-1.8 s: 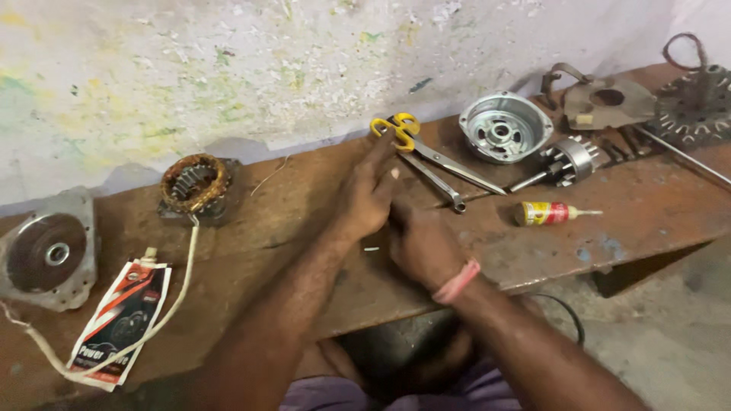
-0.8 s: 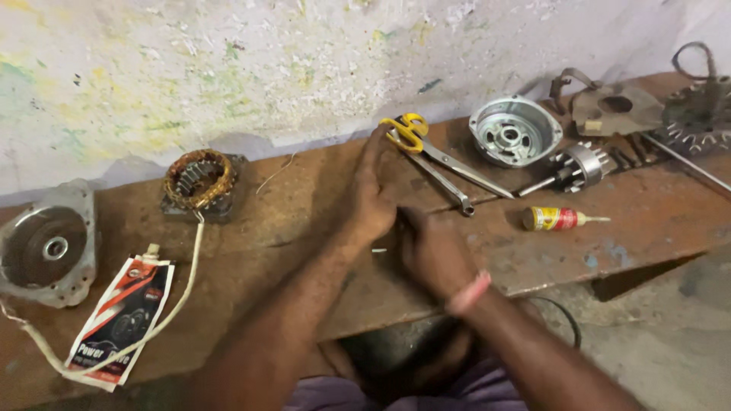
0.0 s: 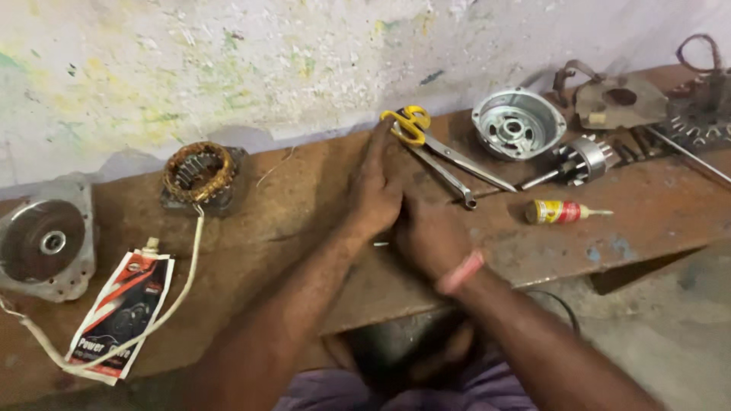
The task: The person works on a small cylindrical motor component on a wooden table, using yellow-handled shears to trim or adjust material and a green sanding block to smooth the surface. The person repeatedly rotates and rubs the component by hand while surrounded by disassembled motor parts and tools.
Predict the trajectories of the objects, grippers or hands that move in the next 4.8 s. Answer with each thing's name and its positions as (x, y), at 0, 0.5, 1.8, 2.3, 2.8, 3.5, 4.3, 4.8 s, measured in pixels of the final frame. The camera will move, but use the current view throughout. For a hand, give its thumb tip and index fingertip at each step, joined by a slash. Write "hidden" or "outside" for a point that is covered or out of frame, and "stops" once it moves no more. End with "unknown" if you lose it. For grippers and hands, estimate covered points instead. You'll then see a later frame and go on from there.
small rusty cylindrical motor component: hidden hidden hidden hidden hidden (389, 208) (390, 176) (393, 177)
green sanding piece: hidden hidden hidden hidden hidden (428, 153) (423, 168) (415, 168)
left hand: (397, 170)/(386, 117) (411, 171)/(387, 116) (400, 170)/(385, 118) (405, 168)/(388, 118) (400, 172)/(387, 119) (406, 201)/(385, 200) (406, 191)/(386, 173) (411, 191)/(386, 161)
right hand: (398, 218)/(399, 206) (406, 217)/(405, 202) (404, 219)/(406, 209) (400, 219)/(407, 208) (402, 216)/(404, 202) (445, 161)/(440, 160) (432, 176)/(435, 171) (426, 177)/(422, 158)

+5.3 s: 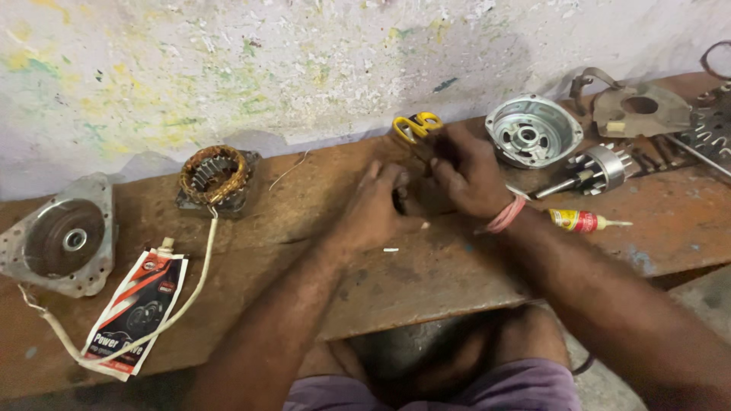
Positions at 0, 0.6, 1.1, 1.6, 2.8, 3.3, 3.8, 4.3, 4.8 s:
green sanding piece: (425, 153) hidden hidden hidden (413, 164) (416, 166) (421, 165) (421, 166) (405, 173)
left hand: (424, 224)/(404, 175) (417, 208)/(395, 163) (417, 209)/(393, 163) (401, 199)/(389, 160) (404, 176)/(406, 143) (404, 174)/(403, 160) (405, 175)/(397, 164) (403, 242)/(404, 168) (414, 225)/(397, 164)
right hand: (436, 159)/(430, 141) (410, 176)/(399, 160) (413, 177)/(407, 166) (409, 190)/(396, 178) (422, 170)/(423, 161) (419, 181)/(421, 172) (417, 188)/(429, 172) (427, 176)/(423, 160) (414, 185)/(407, 175)

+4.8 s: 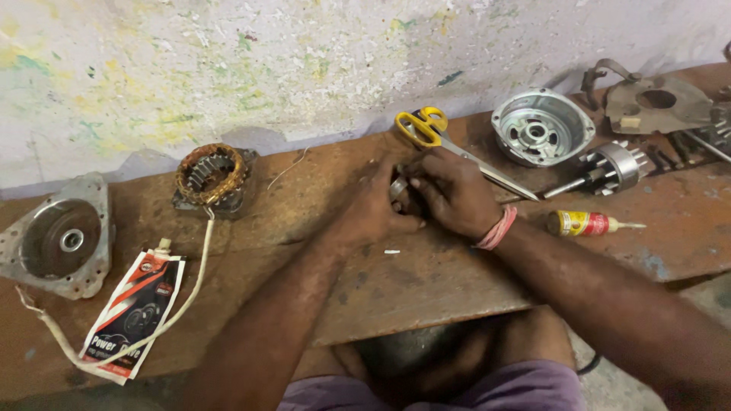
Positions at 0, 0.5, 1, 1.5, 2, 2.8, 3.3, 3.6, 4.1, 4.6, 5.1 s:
green sanding piece: (405, 174) (397, 189) (395, 186) (393, 183) (391, 181) (396, 179) stops
right hand: (415, 185)/(408, 176) (414, 197)/(399, 188) (412, 191)/(402, 182) (405, 193)/(396, 188) (407, 188)/(396, 179) (409, 192)/(397, 186) (411, 186)/(408, 182) (412, 188)/(402, 176) (410, 192)/(394, 183) (420, 192)/(407, 190) (411, 192)/(399, 181)

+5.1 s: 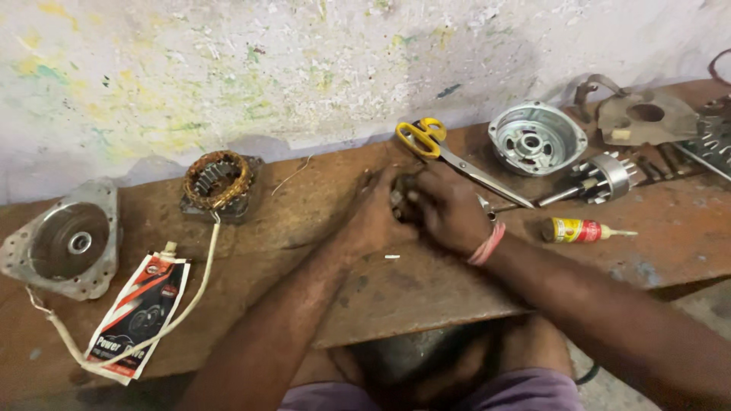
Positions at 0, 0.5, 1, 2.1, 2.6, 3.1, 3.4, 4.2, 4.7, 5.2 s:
small rusty cylindrical motor component: (399, 202) (403, 196) (408, 210) (395, 186) (394, 185) (396, 186) stops
green sanding piece: (403, 184) (412, 174) (436, 167) hidden hidden hidden hidden hidden hidden hidden
left hand: (417, 229)/(408, 163) (421, 226)/(405, 167) (408, 183)/(411, 178) (393, 154)/(399, 166) (393, 154)/(400, 163) (395, 154)/(396, 164) (398, 152)/(397, 155) (399, 156)/(396, 164) (396, 157)/(396, 165) (397, 157)/(402, 159)
right hand: (415, 196)/(404, 185) (418, 188)/(413, 183) (446, 165)/(450, 161) (393, 197)/(397, 163) (397, 192)/(411, 179) (395, 191)/(403, 174) (396, 199)/(406, 186) (395, 192)/(407, 177) (397, 192)/(408, 178) (397, 194)/(403, 173)

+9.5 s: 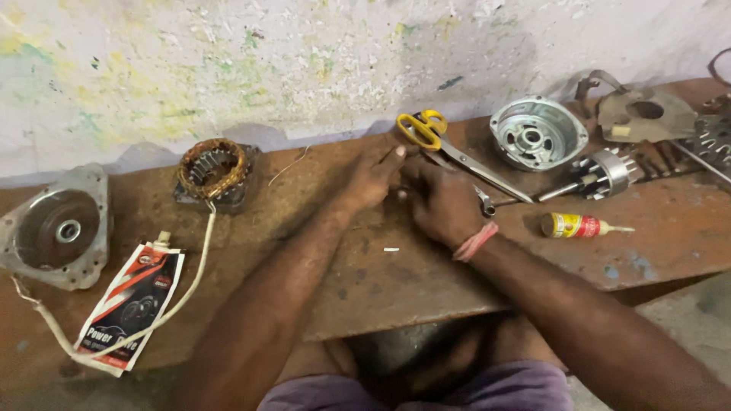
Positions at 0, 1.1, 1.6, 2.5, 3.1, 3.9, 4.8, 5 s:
right hand: (404, 192)/(405, 179) (412, 195)/(417, 181) (413, 192)/(411, 178) (409, 187)/(410, 177) (409, 188)/(412, 183) (404, 183)/(405, 173) (409, 189)/(416, 183) (450, 203)/(467, 203)

